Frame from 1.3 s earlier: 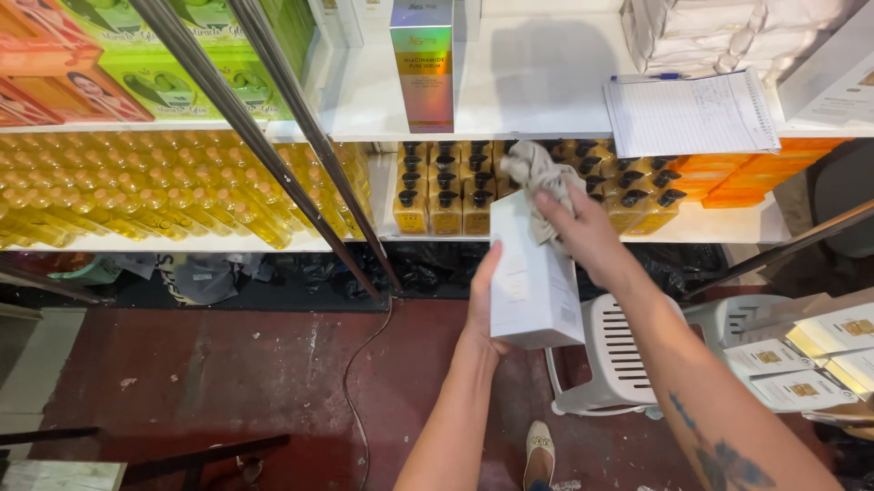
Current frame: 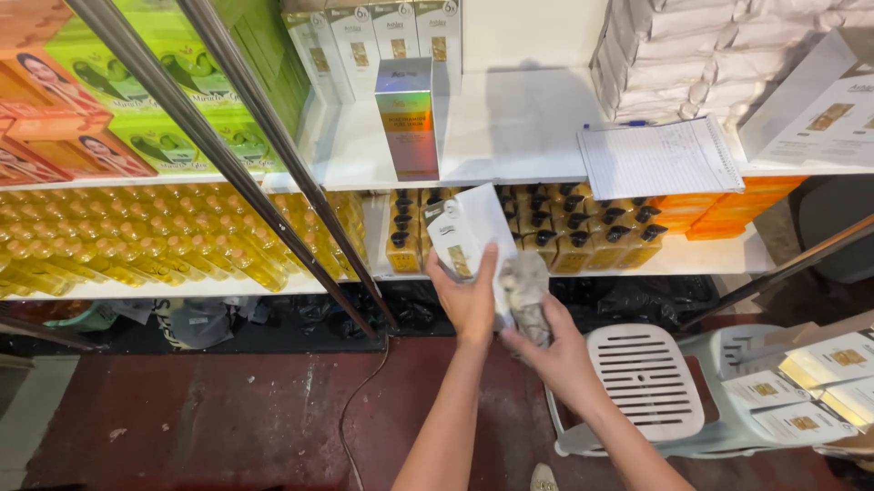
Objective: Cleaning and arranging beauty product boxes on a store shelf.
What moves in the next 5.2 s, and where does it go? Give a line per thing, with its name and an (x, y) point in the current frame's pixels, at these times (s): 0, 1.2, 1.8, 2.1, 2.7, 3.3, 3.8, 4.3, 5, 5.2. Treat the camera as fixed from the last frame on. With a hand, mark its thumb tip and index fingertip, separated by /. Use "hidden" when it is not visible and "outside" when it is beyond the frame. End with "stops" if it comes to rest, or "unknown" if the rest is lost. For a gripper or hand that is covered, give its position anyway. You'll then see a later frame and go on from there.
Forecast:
white and gold Ashley box: (472, 245) (490, 121) (452, 117) (433, 110) (394, 96) (386, 89) (382, 94) (370, 95) stops
holographic niacinamide serum box: (408, 123) (408, 123) (394, 111) (377, 108) (337, 97) (330, 94) (328, 96) (322, 95) stops
grey cleaning cloth: (526, 293) (518, 156) (473, 144) (456, 149) (422, 124) (409, 116) (402, 123) stops
left hand: (492, 248)/(438, 244) (506, 153)/(454, 131) (420, 152)/(361, 122) (396, 151)/(342, 115) (367, 148)/(319, 123) (369, 145)/(319, 119) (368, 160)/(337, 124) stops
right hand: (519, 320)/(531, 295) (500, 170)/(521, 130) (450, 156)/(475, 130) (430, 151)/(456, 128) (393, 139)/(425, 121) (384, 133)/(415, 118) (386, 142)/(403, 118) (377, 143)/(392, 119) (377, 143)/(400, 120) (379, 144)/(402, 125)

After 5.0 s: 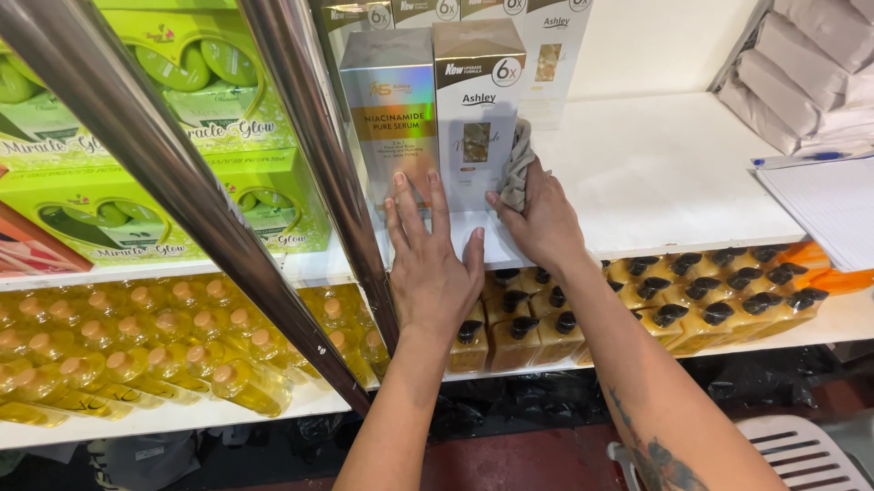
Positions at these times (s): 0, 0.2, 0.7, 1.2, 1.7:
white and gold Ashley box: (477, 119) (475, 120) (466, 122) (457, 115) (452, 113)
holographic niacinamide serum box: (393, 123) (391, 123) (383, 122) (378, 115) (377, 112)
grey cleaning cloth: (516, 166) (516, 167) (504, 170) (493, 163) (489, 160)
left hand: (477, 232)/(428, 172) (479, 231)/(427, 173) (479, 222)/(420, 169) (469, 212)/(411, 164) (470, 202)/(407, 155)
right hand: (488, 196)/(521, 159) (487, 198)/(518, 167) (478, 200)/(513, 166) (460, 179)/(499, 160) (454, 168)/(496, 157)

